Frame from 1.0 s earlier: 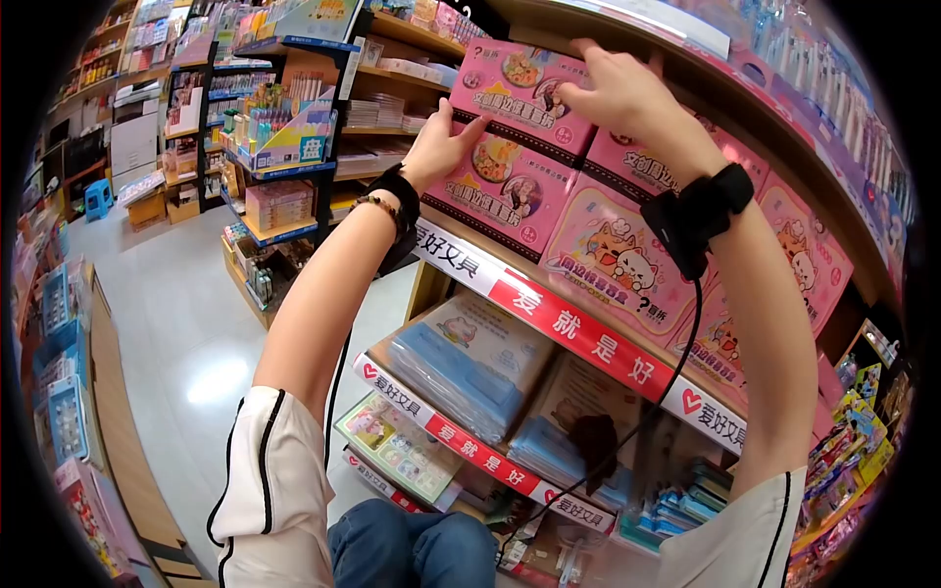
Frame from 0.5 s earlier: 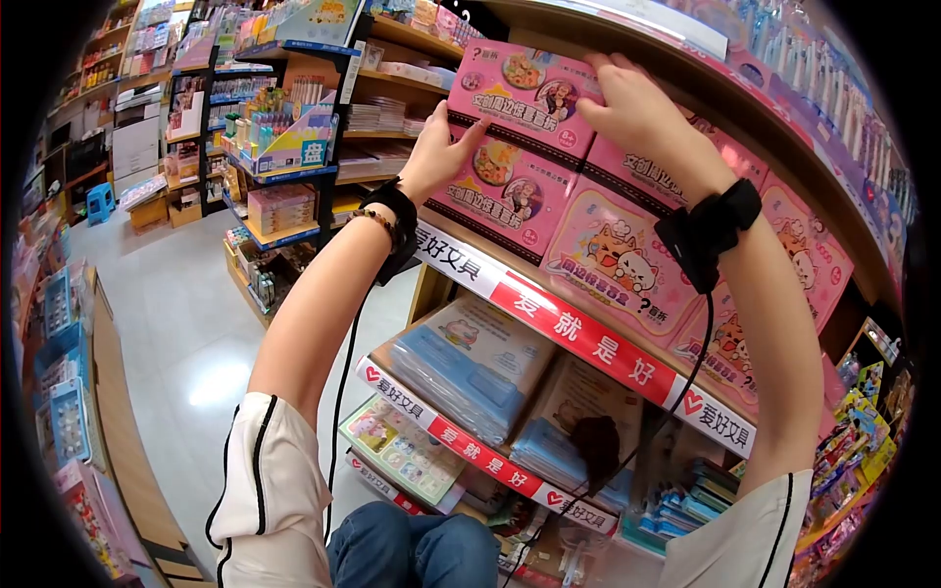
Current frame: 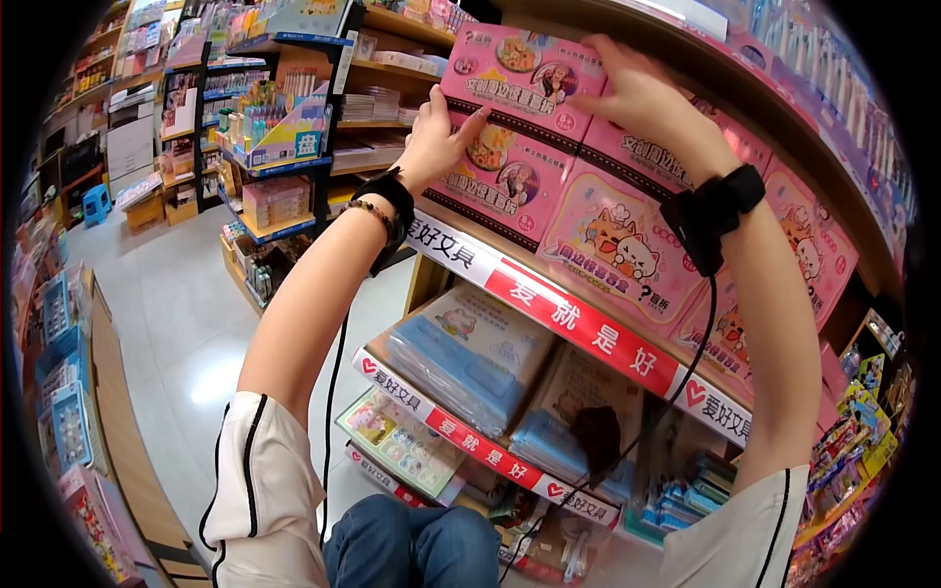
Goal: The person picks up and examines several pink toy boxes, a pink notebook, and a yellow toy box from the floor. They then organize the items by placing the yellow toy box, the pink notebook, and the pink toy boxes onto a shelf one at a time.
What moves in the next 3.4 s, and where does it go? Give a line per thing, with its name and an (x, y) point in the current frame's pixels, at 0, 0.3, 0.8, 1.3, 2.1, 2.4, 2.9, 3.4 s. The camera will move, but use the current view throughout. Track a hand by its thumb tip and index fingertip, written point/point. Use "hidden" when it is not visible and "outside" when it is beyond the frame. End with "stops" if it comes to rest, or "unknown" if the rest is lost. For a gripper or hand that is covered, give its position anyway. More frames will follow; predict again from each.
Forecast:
left hand: (485, 117)/(440, 88) (486, 120)/(435, 89) (468, 110)/(425, 79) (551, 329)/(549, 258) (569, 309)/(575, 263) (573, 310)/(583, 275) (573, 306)/(578, 275) (407, 536)/(392, 531)
right hand: (579, 92)/(589, 42) (583, 99)/(599, 57) (582, 106)/(597, 74) (637, 385)/(664, 321) (626, 380)/(661, 321) (625, 382)/(666, 324) (626, 379)/(669, 331) (642, 368)/(653, 330)

